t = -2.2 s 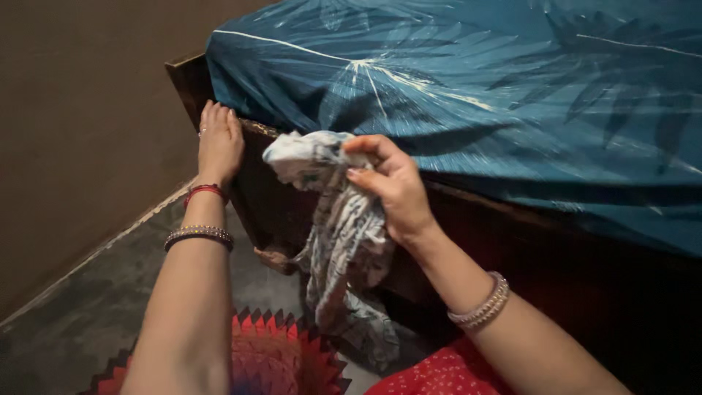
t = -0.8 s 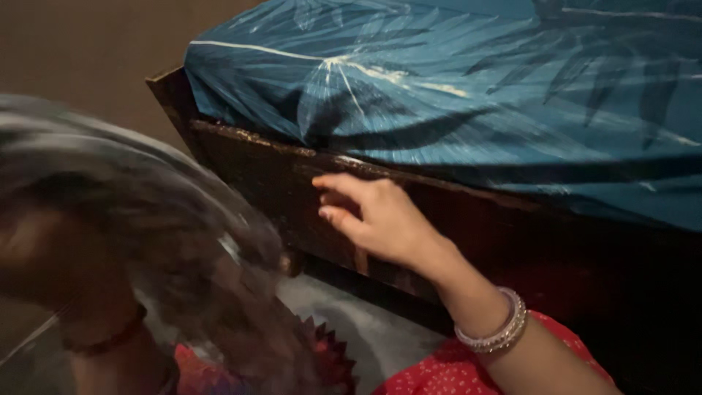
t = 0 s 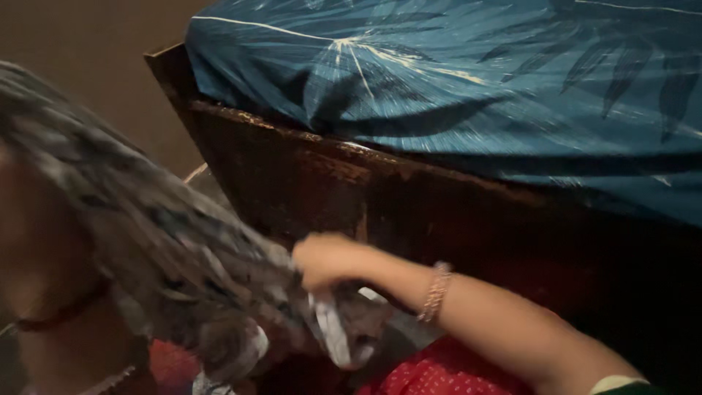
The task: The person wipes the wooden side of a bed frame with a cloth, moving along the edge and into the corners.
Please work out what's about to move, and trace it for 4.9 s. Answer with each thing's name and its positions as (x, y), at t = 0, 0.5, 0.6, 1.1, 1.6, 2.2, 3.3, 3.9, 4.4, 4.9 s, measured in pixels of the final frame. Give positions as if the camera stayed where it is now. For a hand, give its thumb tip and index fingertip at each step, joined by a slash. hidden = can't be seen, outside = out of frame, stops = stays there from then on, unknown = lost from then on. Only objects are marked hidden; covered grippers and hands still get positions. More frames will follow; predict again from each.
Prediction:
white and blue patterned cloth: (175, 241) (244, 264) (255, 229) (287, 294) (279, 201) (266, 227) (233, 171) (245, 178) (257, 187) (289, 231)
left hand: (188, 145)/(184, 137) (219, 214)/(236, 181) (169, 171)/(181, 138) (267, 187)/(256, 153) (183, 196)/(187, 162) (253, 178)/(227, 134) (237, 119)/(210, 86) (244, 114)/(221, 100) (255, 132)/(230, 115) (290, 163)/(277, 127)
right hand: (317, 283)/(317, 275) (287, 194)/(268, 172) (303, 146)/(302, 112) (281, 214)/(268, 171) (359, 99)/(326, 68) (274, 161)/(236, 112) (307, 172)/(299, 142) (302, 166)/(287, 141) (299, 170)/(300, 165) (303, 175)/(304, 173)

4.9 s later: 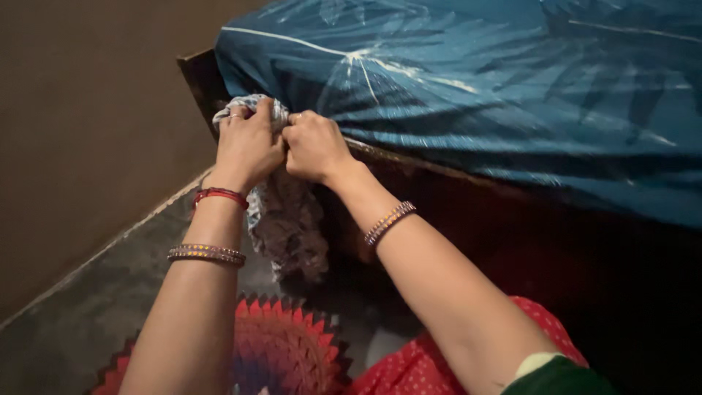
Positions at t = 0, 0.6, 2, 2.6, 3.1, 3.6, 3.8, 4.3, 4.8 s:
white and blue patterned cloth: (280, 197) (280, 188) (227, 137) (219, 129) (225, 120) (230, 132) (225, 121) (241, 87) (243, 55)
left hand: (280, 134)/(268, 101) (284, 144)/(276, 101) (225, 77)/(208, 52) (208, 75)/(197, 64) (219, 82)/(218, 76) (244, 102)/(246, 100) (232, 88)/(237, 81) (250, 41)/(253, 32) (242, 17)/(261, 19)
right hand: (291, 145)/(293, 144) (303, 154)/(295, 141) (296, 137)/(298, 132) (295, 140)/(296, 138) (297, 152)/(308, 148) (213, 112)/(218, 68) (215, 88)/(210, 32) (240, 61)/(253, 45) (251, 58)/(265, 45)

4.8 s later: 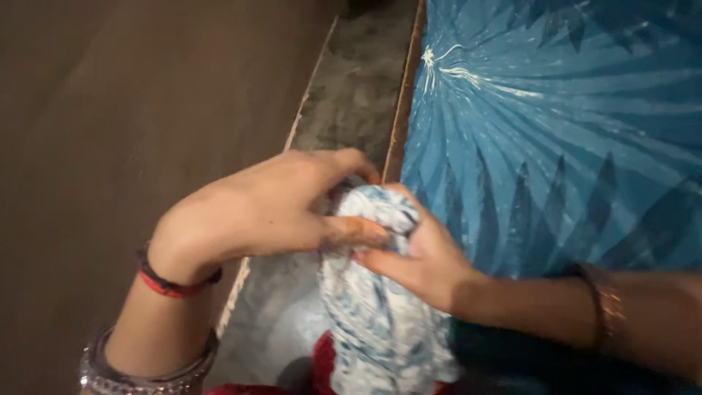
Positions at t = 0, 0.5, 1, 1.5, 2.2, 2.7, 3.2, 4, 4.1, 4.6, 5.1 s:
white and blue patterned cloth: (378, 291) (424, 311) (442, 341) (429, 308) (310, 303) outside outside (369, 263) (370, 260) (364, 262) (358, 304)
mattress with blue leaf-print sheet: (565, 148) (565, 148) (565, 148) (565, 148) (565, 148) outside outside (692, 295) (682, 309) (637, 323) (694, 369)
left hand: (381, 236)/(372, 183) (452, 249)/(469, 209) (422, 228)/(411, 202) (366, 197)/(355, 178) (231, 269)/(206, 250) outside outside (401, 290)/(415, 294) (402, 292)/(416, 295) (434, 278)/(422, 277) (415, 336)/(421, 330)
right hand: (364, 260)/(363, 207) (441, 267)/(458, 231) (440, 269)/(465, 216) (531, 394)/(501, 351) (471, 389)/(464, 392) outside outside outside outside outside (400, 347)/(419, 332)

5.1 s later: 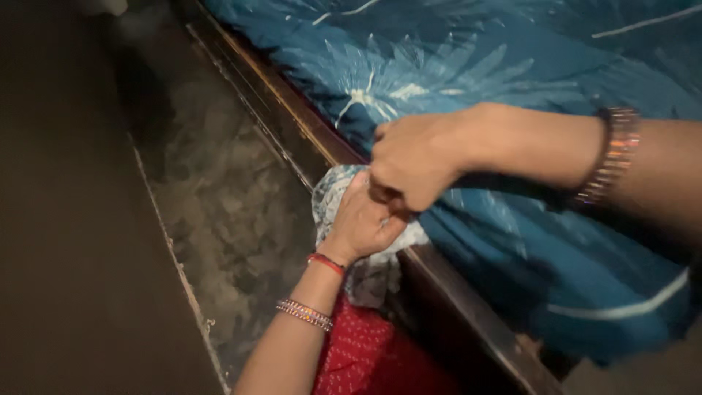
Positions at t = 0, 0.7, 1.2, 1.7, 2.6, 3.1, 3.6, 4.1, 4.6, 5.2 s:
white and blue patterned cloth: (360, 230) (385, 265) (342, 274) (357, 200) (358, 228) (308, 187) (328, 174) (348, 234) (317, 193) (337, 198)
mattress with blue leaf-print sheet: (510, 121) (531, 127) (529, 129) (529, 129) (465, 126) (471, 123) (469, 128) (481, 127) (497, 131) (498, 132)
left hand: (405, 213)/(405, 210) (416, 222)/(417, 221) (216, 201)/(288, 223) (370, 223)/(294, 158) (348, 201)/(347, 168) (297, 135)/(302, 116) (325, 182)/(332, 153) (339, 223)/(346, 190) (303, 166)/(305, 139) (332, 195)/(334, 166)
right hand: (403, 210)/(405, 199) (396, 241)/(423, 217) (401, 286)/(338, 198) (374, 183)/(341, 130) (371, 176)/(403, 158) (368, 187)/(406, 166) (352, 161)/(372, 159) (331, 169)/(355, 167) (339, 161)/(342, 163) (342, 151)/(342, 159)

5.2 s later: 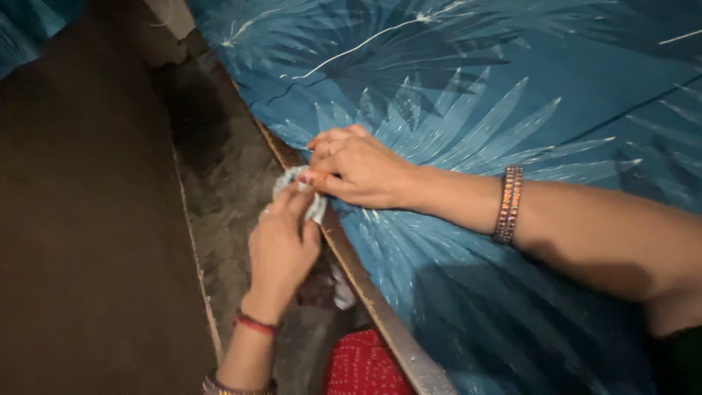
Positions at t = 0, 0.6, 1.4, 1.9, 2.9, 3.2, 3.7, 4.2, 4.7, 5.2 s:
white and blue patterned cloth: (313, 225) (338, 291) (287, 211) (285, 183) (279, 191) (279, 194) (277, 183) (270, 173) (351, 284) (380, 313)
mattress with blue leaf-print sheet: (488, 148) (471, 151) (470, 149) (463, 132) (463, 132) (463, 132) (468, 134) (500, 168) (518, 166) (553, 182)
left hand: (307, 221)/(310, 192) (361, 276)/(345, 251) (302, 175)/(284, 159) (298, 158)/(268, 135) (289, 162)/(270, 141) (294, 162)/(277, 138) (277, 135)/(269, 121) (269, 137)/(263, 122) (365, 258)/(367, 228) (380, 245)/(378, 223)
right hand: (305, 182)/(314, 186) (297, 182)/(324, 194) (301, 192)/(303, 184) (308, 205)/(307, 197) (301, 210)/(303, 201) (307, 192)/(304, 179) (296, 147)/(311, 135) (329, 171)/(354, 178) (360, 181)/(385, 184) (363, 191)/(382, 194)

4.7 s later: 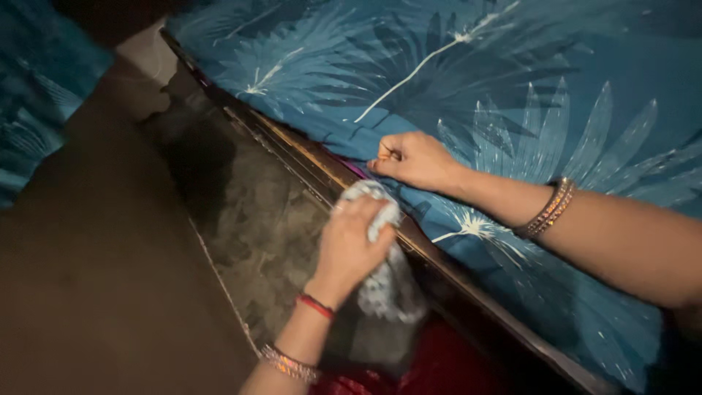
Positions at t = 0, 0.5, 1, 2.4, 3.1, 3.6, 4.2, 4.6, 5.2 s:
white and blue patterned cloth: (378, 247) (404, 271) (359, 216) (387, 270) (342, 224) (325, 208) (336, 212) (408, 286) (516, 364)
mattress with blue leaf-print sheet: (499, 148) (528, 156) (526, 158) (529, 162) (533, 157) (537, 151) (538, 148) (545, 157) (542, 161)
left hand: (388, 224)/(387, 200) (398, 214)/(395, 197) (361, 190)/(361, 174) (373, 207)/(366, 188) (323, 144)/(318, 132) (304, 131)/(297, 127) (321, 155)/(307, 142) (411, 239)/(394, 211) outside/(552, 367)
right hand: (375, 166)/(395, 168) (380, 171)/(395, 175) (374, 165)/(390, 170) (378, 190)/(394, 188) (366, 192)/(387, 194) (372, 200)/(392, 202) (376, 199)/(393, 197) (388, 184)/(405, 192) (388, 185)/(411, 194)

